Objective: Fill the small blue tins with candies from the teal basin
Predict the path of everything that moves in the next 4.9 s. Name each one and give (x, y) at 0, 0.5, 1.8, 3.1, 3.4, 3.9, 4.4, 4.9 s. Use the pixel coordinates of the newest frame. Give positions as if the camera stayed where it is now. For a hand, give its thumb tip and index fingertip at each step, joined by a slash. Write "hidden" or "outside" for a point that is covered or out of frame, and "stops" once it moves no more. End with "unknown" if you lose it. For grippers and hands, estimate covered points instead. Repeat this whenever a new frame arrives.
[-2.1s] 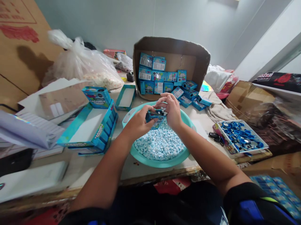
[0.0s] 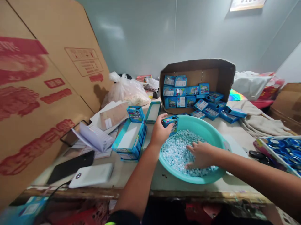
small blue candy tin: (171, 124) (175, 129) (182, 134) (182, 128) (180, 127) (180, 127) (179, 125) (183, 127)
left hand: (173, 123)/(168, 114) (177, 127)/(176, 119) (186, 139)/(182, 134) (183, 130)/(180, 117) (180, 129)/(183, 122) (180, 127)/(181, 122) (178, 125)/(175, 117) (183, 129)/(179, 115)
right hand: (184, 169)/(186, 151) (193, 173)/(188, 165) (191, 114)/(195, 119) (185, 122)/(183, 125) (190, 124)/(188, 127) (187, 124)/(178, 124) (193, 124)/(181, 120) (181, 134)/(184, 131)

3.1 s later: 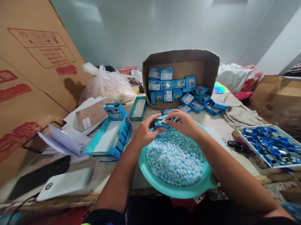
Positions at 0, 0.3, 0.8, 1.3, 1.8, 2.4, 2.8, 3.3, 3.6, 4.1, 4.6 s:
small blue candy tin: (163, 126) (161, 124) (161, 126) (160, 122) (164, 125) (164, 126) (163, 127) (208, 109) (229, 128) (232, 129) (232, 129)
left hand: (164, 128)/(162, 115) (162, 127)/(165, 120) (161, 126)/(163, 120) (159, 124)/(157, 114) (164, 127)/(161, 112) (164, 128)/(162, 114) (164, 128)/(162, 117) (157, 129)/(155, 116) (149, 125)/(149, 116) (175, 148)/(175, 138) (188, 163)/(192, 152)
right hand: (166, 120)/(164, 123) (171, 122)/(169, 124) (168, 122)/(158, 123) (174, 122)/(162, 118) (163, 132)/(166, 128) (164, 134)/(165, 128) (164, 137)/(168, 131) (206, 113)/(222, 92) (224, 126)/(236, 113) (241, 142)/(242, 137) (237, 141)/(236, 139)

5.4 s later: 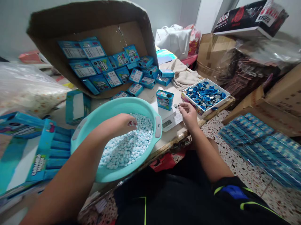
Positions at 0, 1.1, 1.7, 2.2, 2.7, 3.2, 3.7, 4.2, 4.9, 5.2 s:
left hand: (136, 128)/(136, 129) (167, 104)/(170, 86) (132, 108)/(135, 107) (141, 129)/(140, 129) unknown

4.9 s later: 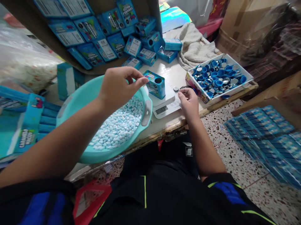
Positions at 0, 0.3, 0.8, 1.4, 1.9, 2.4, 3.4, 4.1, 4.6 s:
left hand: (148, 78)/(143, 81) (162, 76)/(158, 79) (129, 104)/(121, 112) (129, 99)/(126, 95) (158, 75)/(157, 74) (139, 73)/(143, 68) (127, 121)/(128, 122) (127, 117)/(128, 118) (125, 116)/(127, 118)
right hand: (179, 94)/(179, 93) (180, 94)/(180, 93) (180, 94)/(179, 93) (183, 92)/(183, 91) (183, 91)/(183, 90) (182, 91)/(182, 90) (182, 91)/(183, 91) (182, 92)/(182, 92) (176, 91)/(171, 91)

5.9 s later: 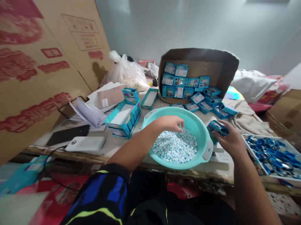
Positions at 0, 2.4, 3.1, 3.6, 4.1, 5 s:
small blue candy tin: (217, 131) (128, 98) stops
small blue candy tin: (191, 107) (194, 108) (176, 111) (164, 110) (166, 114) (169, 123)
left hand: (182, 130)/(182, 127) (126, 123)/(120, 124) (163, 126)/(156, 104) (170, 116)/(166, 108) (169, 120)/(166, 113) (169, 129)/(170, 122)
right hand: (214, 131)/(217, 122) (191, 112)/(194, 107) (179, 117)/(175, 107) (163, 148)/(164, 128) (167, 162)/(154, 146) (174, 119)/(176, 117)

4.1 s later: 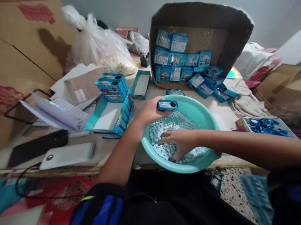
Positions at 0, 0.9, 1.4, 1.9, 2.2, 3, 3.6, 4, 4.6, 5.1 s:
small blue candy tin: (167, 107) (171, 118) (171, 116) (171, 115) (170, 114) (169, 111) (168, 110) (170, 112) (163, 104) (168, 108)
handful of blue and white candies: hidden (192, 111) (182, 107) (186, 110) (181, 111) hidden hidden hidden hidden hidden
left hand: (171, 114)/(166, 105) (172, 125)/(172, 116) (176, 125)/(176, 114) (180, 123)/(177, 111) (179, 123)/(179, 109) (175, 118)/(164, 105) (175, 117)/(164, 104) (176, 120)/(167, 105) (169, 107)/(157, 98) (172, 115)/(163, 103)
right hand: (174, 161)/(156, 145) (180, 115)/(182, 111) (185, 95)/(189, 94) (192, 95)/(187, 100) (189, 93)/(182, 99) (174, 115)/(169, 112) (180, 110)/(170, 107) (177, 116)/(168, 109) (177, 150)/(178, 135) (180, 151)/(175, 146)

